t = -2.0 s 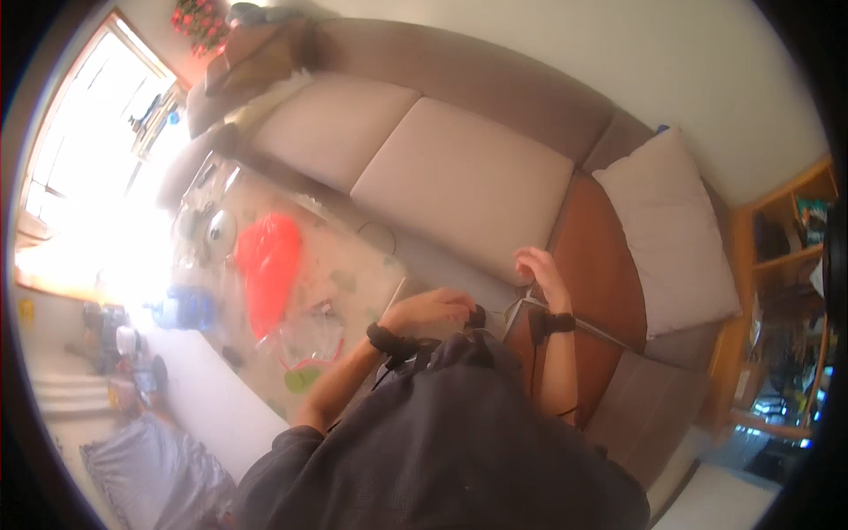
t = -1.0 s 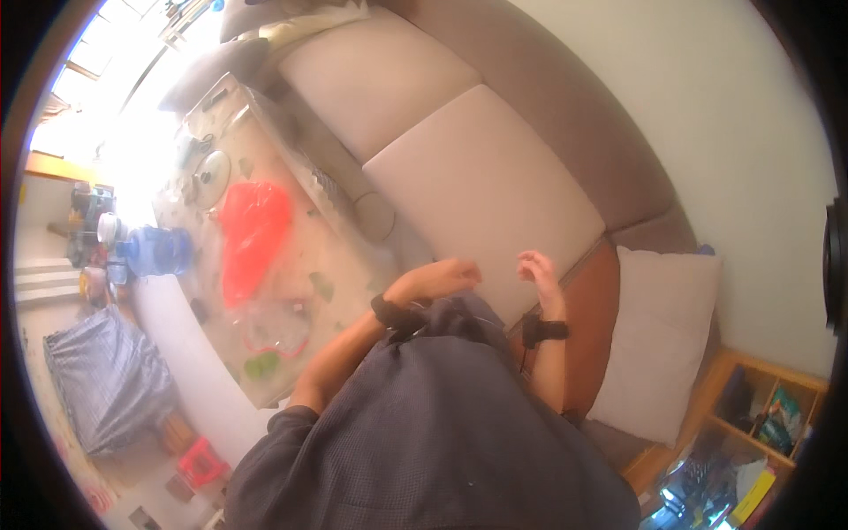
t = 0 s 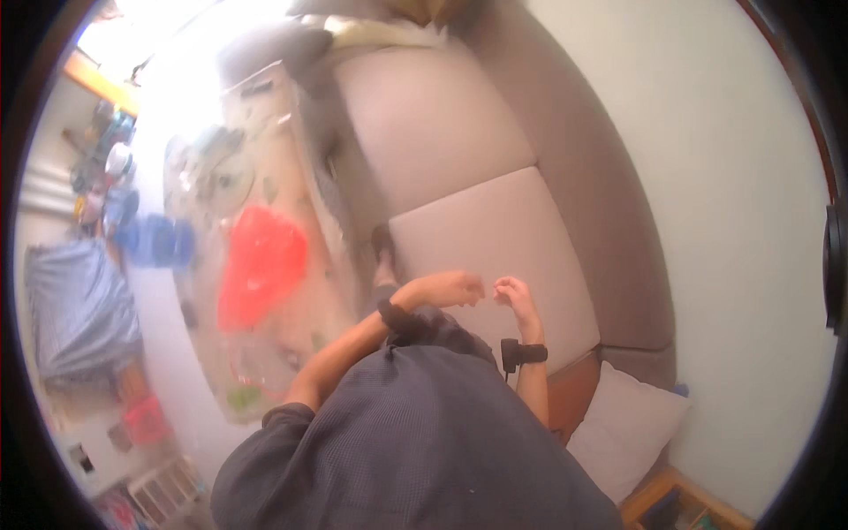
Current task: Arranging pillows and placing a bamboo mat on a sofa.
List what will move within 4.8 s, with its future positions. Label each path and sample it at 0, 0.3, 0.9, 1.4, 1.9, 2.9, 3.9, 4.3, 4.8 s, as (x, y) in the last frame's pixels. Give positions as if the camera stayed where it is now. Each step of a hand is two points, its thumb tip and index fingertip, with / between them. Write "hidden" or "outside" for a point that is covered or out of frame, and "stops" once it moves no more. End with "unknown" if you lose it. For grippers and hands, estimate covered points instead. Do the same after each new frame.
long brown bamboo mat: (404, 8) (404, 8) (404, 8) (404, 8) (404, 8) (421, 27) outside (394, 74) (418, 242)
left hand: (477, 298)/(480, 296) (448, 221)/(458, 223) (412, 178)/(421, 185) (404, 164)/(410, 172) (444, 112)/(448, 123) (460, 60)/(454, 60) (497, 101)/(513, 96) (482, 333)/(486, 339) (414, 454)/(401, 437)
right hand: (499, 288)/(493, 288) (487, 241)/(483, 240) (468, 199)/(463, 200) (463, 192)/(458, 192) (499, 142)/(497, 139) (456, 27)/(476, 31) (464, 11)/(465, 5) (477, 285)/(484, 266) (444, 421)/(439, 416)

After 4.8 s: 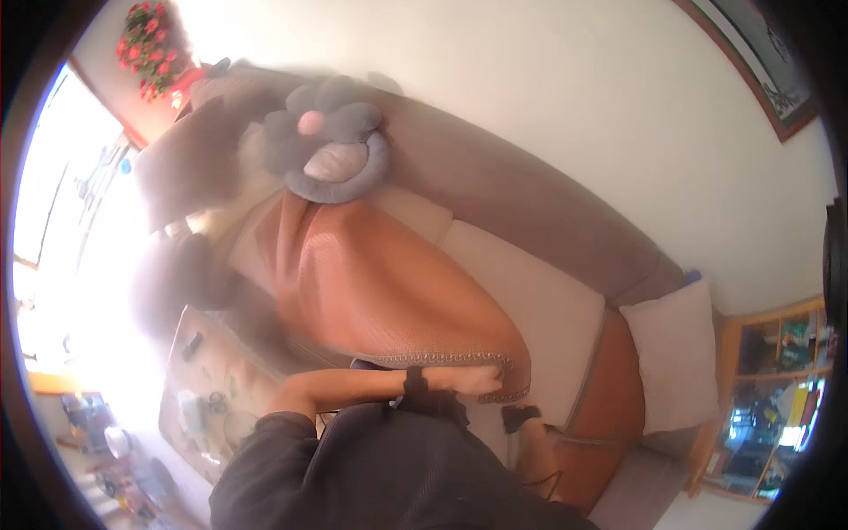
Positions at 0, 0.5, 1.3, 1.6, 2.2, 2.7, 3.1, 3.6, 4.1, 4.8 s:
long brown bamboo mat: (391, 289) (395, 253) (485, 274) (519, 281) (501, 315) stops
gray flower-shaped cushion: (327, 140) (327, 140) (327, 140) (327, 140) (327, 140) (327, 140) (327, 140) (327, 140) (327, 140) (463, 256)
left hand: (502, 383)/(488, 385) (464, 319)/(461, 322) (515, 422)/(531, 389) (602, 415)/(598, 399) (547, 424)/(537, 425) (517, 381)/(514, 380) (472, 354)/(478, 356) (429, 306)/(432, 300) (415, 239)/(405, 252) (408, 283)/(415, 282)
right hand: (513, 369)/(508, 370) (518, 287)/(510, 286) (661, 198)/(657, 187) (708, 274)/(700, 266) (542, 460)/(533, 453) (548, 372)/(540, 371) (559, 367)/(552, 367) (507, 295)/(504, 291) (476, 214)/(481, 220) (518, 302)/(516, 310)

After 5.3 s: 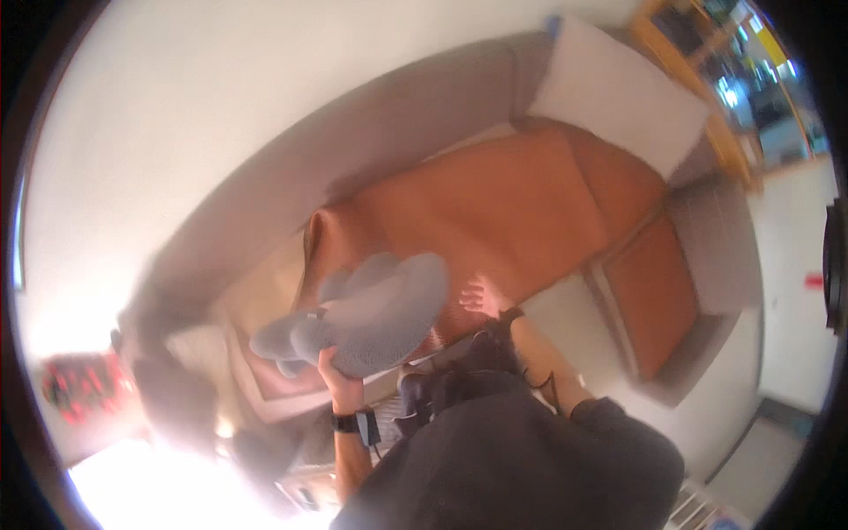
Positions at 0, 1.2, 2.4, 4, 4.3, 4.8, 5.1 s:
long brown bamboo mat: (437, 225) (437, 225) (437, 225) (437, 225) (267, 310) (216, 358) (213, 359)
gray flower-shaped cushion: (360, 315) (533, 295) (602, 248) stops
left hand: (333, 351)/(336, 335) (470, 225)/(482, 224) (311, 300)/(315, 295) (290, 383)/(292, 382) (278, 376)/(286, 382) (220, 375)/(234, 380) (217, 395)/(222, 390)
right hand: (475, 274)/(464, 282) (589, 351)/(589, 343) (484, 275)/(474, 274) (274, 331)/(272, 327) (247, 376)/(247, 376) (202, 337)/(188, 333) (189, 322)/(178, 315)

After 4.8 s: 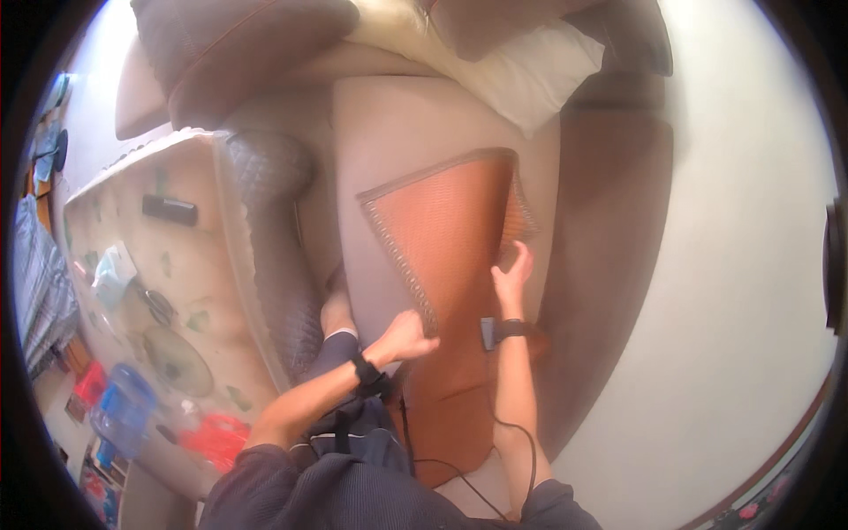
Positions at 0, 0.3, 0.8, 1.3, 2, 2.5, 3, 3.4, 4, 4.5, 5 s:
long brown bamboo mat: (457, 325) (464, 324) (477, 317) (447, 261) (421, 254) (421, 254) (421, 254) (421, 254) (421, 254) (399, 317) (418, 317)
left hand: (437, 338)/(414, 333) (419, 364)/(416, 339) (417, 359)/(414, 338) (356, 204)/(329, 175) (308, 306)/(302, 303) (398, 311)/(395, 301) (440, 434)/(442, 424) (445, 422)/(442, 418) (431, 412)/(433, 409) (442, 437)/(440, 440) (482, 444)/(494, 444)
right hand: (494, 269)/(518, 241) (526, 236)/(547, 214) (540, 224)/(552, 221) (600, 146)/(625, 154) (368, 357)/(361, 354) (416, 415)/(411, 409) (378, 475)/(376, 472) (392, 470)/(391, 465) (343, 410)/(339, 404) (376, 453)/(371, 447) (391, 469)/(388, 462)

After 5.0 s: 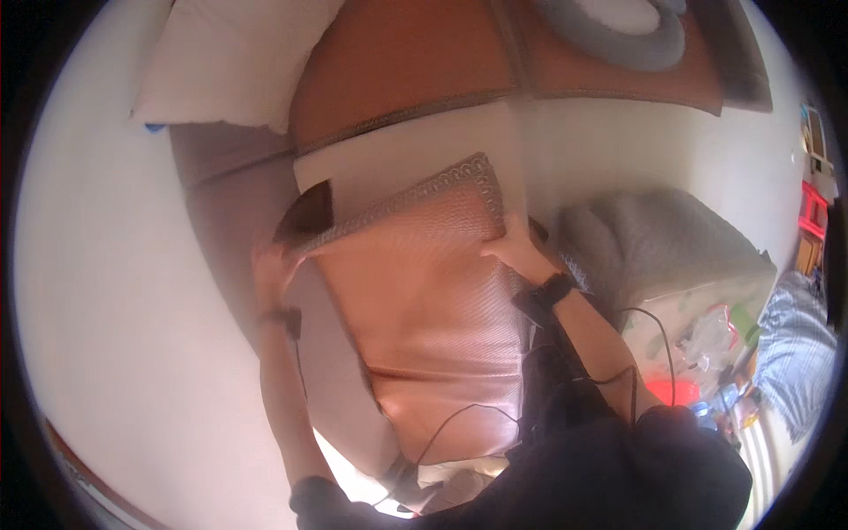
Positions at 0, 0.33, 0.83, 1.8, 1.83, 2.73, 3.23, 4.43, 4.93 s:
long brown bamboo mat: (431, 318) (427, 305) (426, 278) (426, 278) (426, 278) (426, 278) (403, 324) (385, 301) (373, 306)
left hand: (301, 257)/(278, 248) (286, 246)/(265, 236) (400, 170)/(394, 162) (497, 327)/(500, 327) (499, 329)/(502, 329) (445, 306)/(442, 300) (316, 293)/(305, 296) (335, 238)/(323, 252) (330, 243)/(317, 257)
right hand: (481, 256)/(486, 234) (509, 222)/(511, 199) (543, 165)/(555, 156) (512, 230)/(512, 229) (509, 229)/(509, 229) (315, 201)/(324, 200) (305, 246)/(312, 235) (313, 205)/(297, 204) (313, 209)/(294, 208)

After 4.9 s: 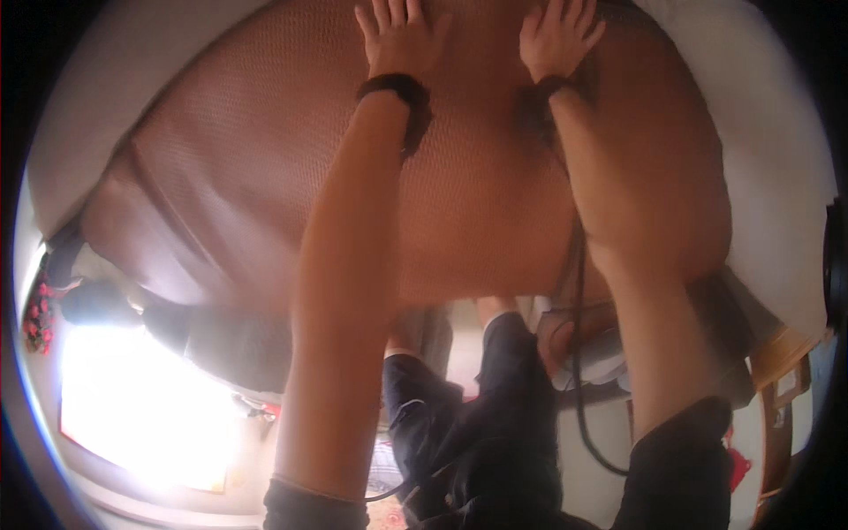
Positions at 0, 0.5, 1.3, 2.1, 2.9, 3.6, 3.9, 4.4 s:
long brown bamboo mat: (325, 152) (259, 391) stops
left hand: (453, 17)/outside (465, 242)/(449, 210) (462, 337)/(457, 316) (433, 382)/(429, 364) (504, 412)/(504, 403) (526, 401)/(528, 398) (533, 409)/(532, 404) (481, 429)/(479, 425)
right hand: (542, 5)/outside (578, 120)/(597, 89) (571, 282)/(570, 271) (517, 316)/(501, 318) (462, 402)/(462, 398) (461, 424)/(464, 420) (459, 419)/(458, 414) (430, 445)/(430, 443)

